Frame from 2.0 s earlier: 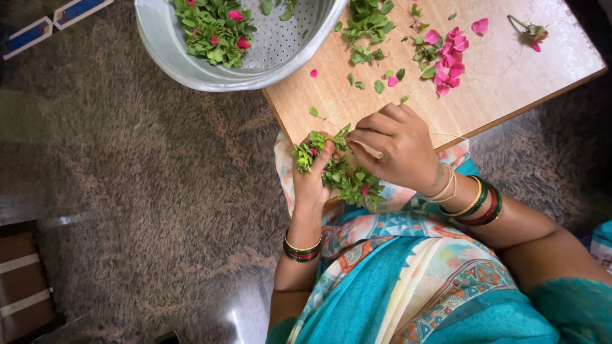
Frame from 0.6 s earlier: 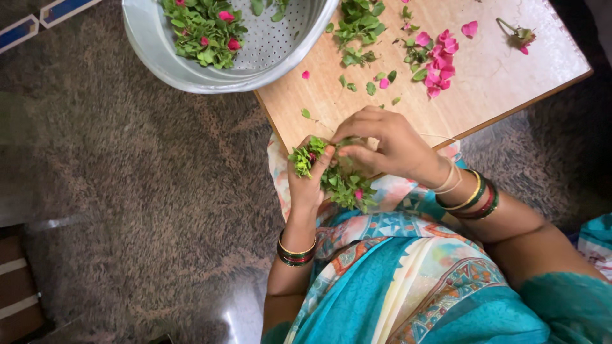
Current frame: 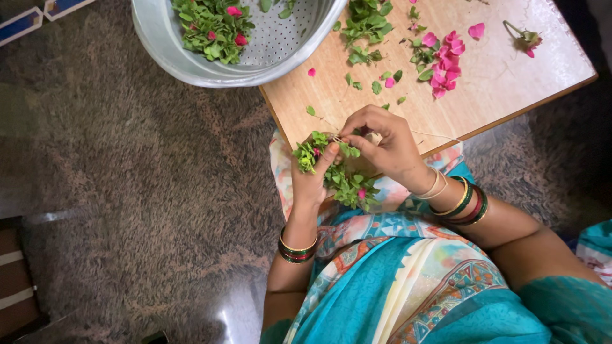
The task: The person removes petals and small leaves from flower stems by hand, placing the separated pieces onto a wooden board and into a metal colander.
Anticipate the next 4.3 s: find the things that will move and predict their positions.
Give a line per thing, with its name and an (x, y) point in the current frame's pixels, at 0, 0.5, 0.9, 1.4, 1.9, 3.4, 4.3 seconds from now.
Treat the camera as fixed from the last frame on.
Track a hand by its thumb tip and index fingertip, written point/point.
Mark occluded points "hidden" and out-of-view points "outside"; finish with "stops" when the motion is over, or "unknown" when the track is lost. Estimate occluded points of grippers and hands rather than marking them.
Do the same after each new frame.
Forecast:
thin white thread: (435, 136) (435, 134) (432, 134) (429, 132) (358, 132) (374, 140) (434, 142)
right hand: (348, 139)/(347, 133) (355, 136)/(342, 132) (352, 135)/(341, 130) (349, 141)/(345, 132) (380, 111)/(376, 107) (357, 83)/(369, 81) (349, 145)/(351, 140)

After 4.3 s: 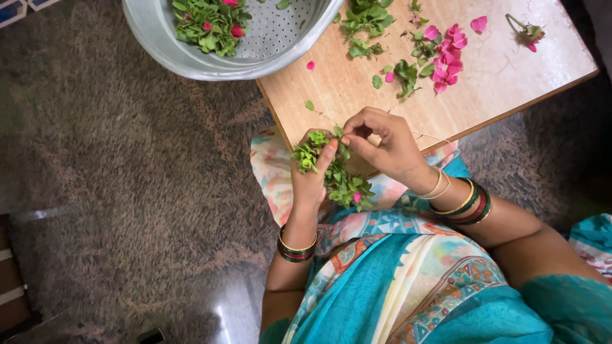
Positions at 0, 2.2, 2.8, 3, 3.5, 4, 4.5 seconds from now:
thin white thread: (430, 137) (382, 136) (424, 135) (422, 133) (414, 137) (377, 133) (377, 134)
left hand: (334, 143)/(331, 139) (336, 144)/(333, 141) (335, 142)/(330, 138) (332, 142)/(326, 136) (322, 141)/(317, 131) (327, 141)/(323, 135) (331, 142)/(327, 135)

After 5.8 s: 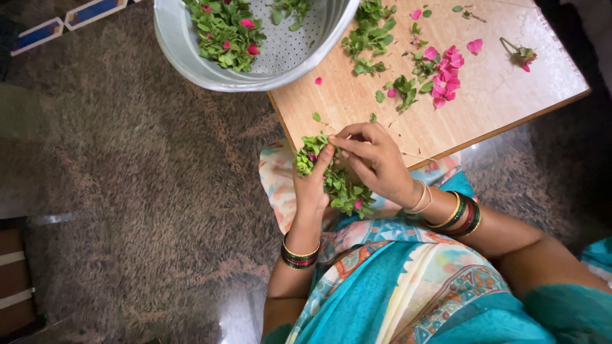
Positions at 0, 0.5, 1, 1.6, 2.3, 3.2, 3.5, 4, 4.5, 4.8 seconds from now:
green leaf garland with pink petals: (331, 175) (333, 178) (336, 181) (335, 182) (330, 184) (350, 190) stops
thin white thread: (417, 156) (364, 155) (378, 160) (364, 162) (363, 159) (381, 164) (393, 126) (395, 176) (374, 178) (377, 169)
left hand: (329, 149)/(325, 139) (331, 158)/(326, 151) (342, 162)/(338, 155) (342, 166)/(338, 157) (336, 162)/(333, 161) (365, 181)/(367, 176) (362, 179)/(359, 164) (361, 183)/(355, 171) (362, 181)/(358, 169) (358, 179)/(359, 163)
right hand: (348, 154)/(333, 140) (372, 146)/(350, 127) (358, 161)/(357, 156) (369, 155)/(356, 143) (387, 152)/(378, 163) (404, 157)/(396, 160) (421, 146)/(399, 125) (412, 168)/(394, 186) (415, 152)/(360, 169) (404, 158)/(362, 161)

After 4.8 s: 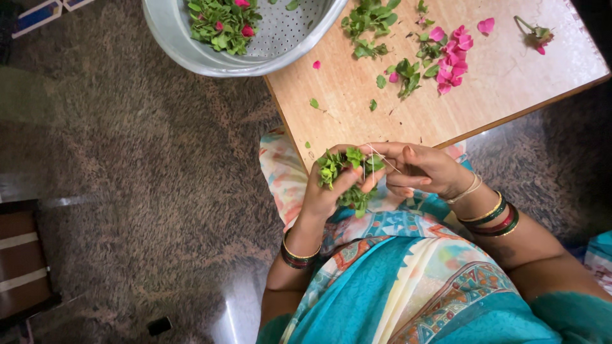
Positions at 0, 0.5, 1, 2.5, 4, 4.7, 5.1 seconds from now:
green leaf garland with pink petals: (347, 178) (347, 174) (349, 177) (341, 166) (341, 167) (335, 170) (332, 169)
thin white thread: (377, 160) (381, 150) (376, 145) (398, 140) (400, 137) (389, 141) (386, 137)
left hand: (358, 171)/(359, 154) (357, 166)/(350, 145) (360, 165)/(358, 153) (341, 137)/(344, 131) (341, 139)/(343, 132) (337, 140)/(340, 135) (329, 137)/(332, 130)
right hand: (406, 148)/(362, 151) (403, 142)/(368, 140) (397, 148)/(369, 136) (447, 76)/(444, 68) (464, 70)/(461, 62) (461, 68)/(456, 58) (456, 65)/(446, 44)

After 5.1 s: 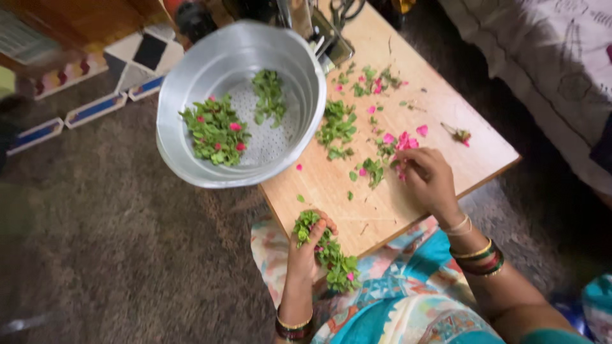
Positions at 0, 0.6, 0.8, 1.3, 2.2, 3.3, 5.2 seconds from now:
green leaf garland with pink petals: (326, 250) (326, 255) (327, 255) (323, 245) (328, 242) (335, 230) (333, 196)
left hand: (322, 223)/(324, 218) (323, 227)/(323, 220) (328, 229)/(323, 220) (323, 222)/(322, 217) (329, 216)/(329, 213) (339, 207)/(336, 204) (333, 166)/(337, 167)
right hand: (409, 169)/(400, 155) (402, 168)/(396, 158) (406, 164)/(402, 158) (421, 163)/(420, 151) (422, 159)/(417, 158) (470, 239)/(474, 240) unknown

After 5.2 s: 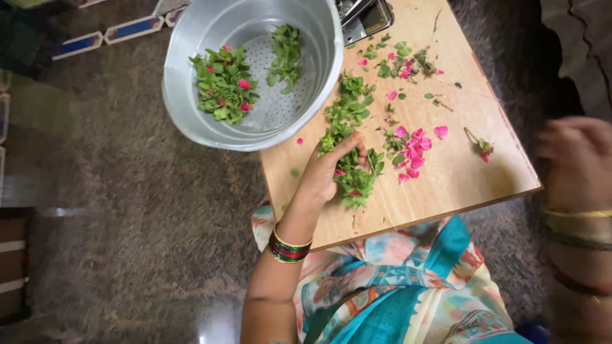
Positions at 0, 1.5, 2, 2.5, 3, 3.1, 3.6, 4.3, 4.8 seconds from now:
green leaf garland with pink petals: (347, 169) (334, 142) (336, 146) (338, 148) (330, 146) (329, 146) (317, 145) (327, 143) (331, 146)
thin white thread: hidden (371, 164) (375, 175) (372, 179) (369, 182) (368, 182) (357, 180) (361, 180) (363, 181)
green leafy sprig: hidden (360, 112) (362, 113) (352, 123) (348, 121) (346, 121) (339, 116) (343, 120) (348, 124)
left hand: (353, 137)/(357, 139) (338, 120)/(342, 122) (341, 125)/(345, 120) (342, 130)/(348, 125) (335, 131)/(339, 123) (333, 130)/(338, 123) (319, 125)/(323, 122) (339, 126)/(339, 123) (343, 128)/(345, 127)

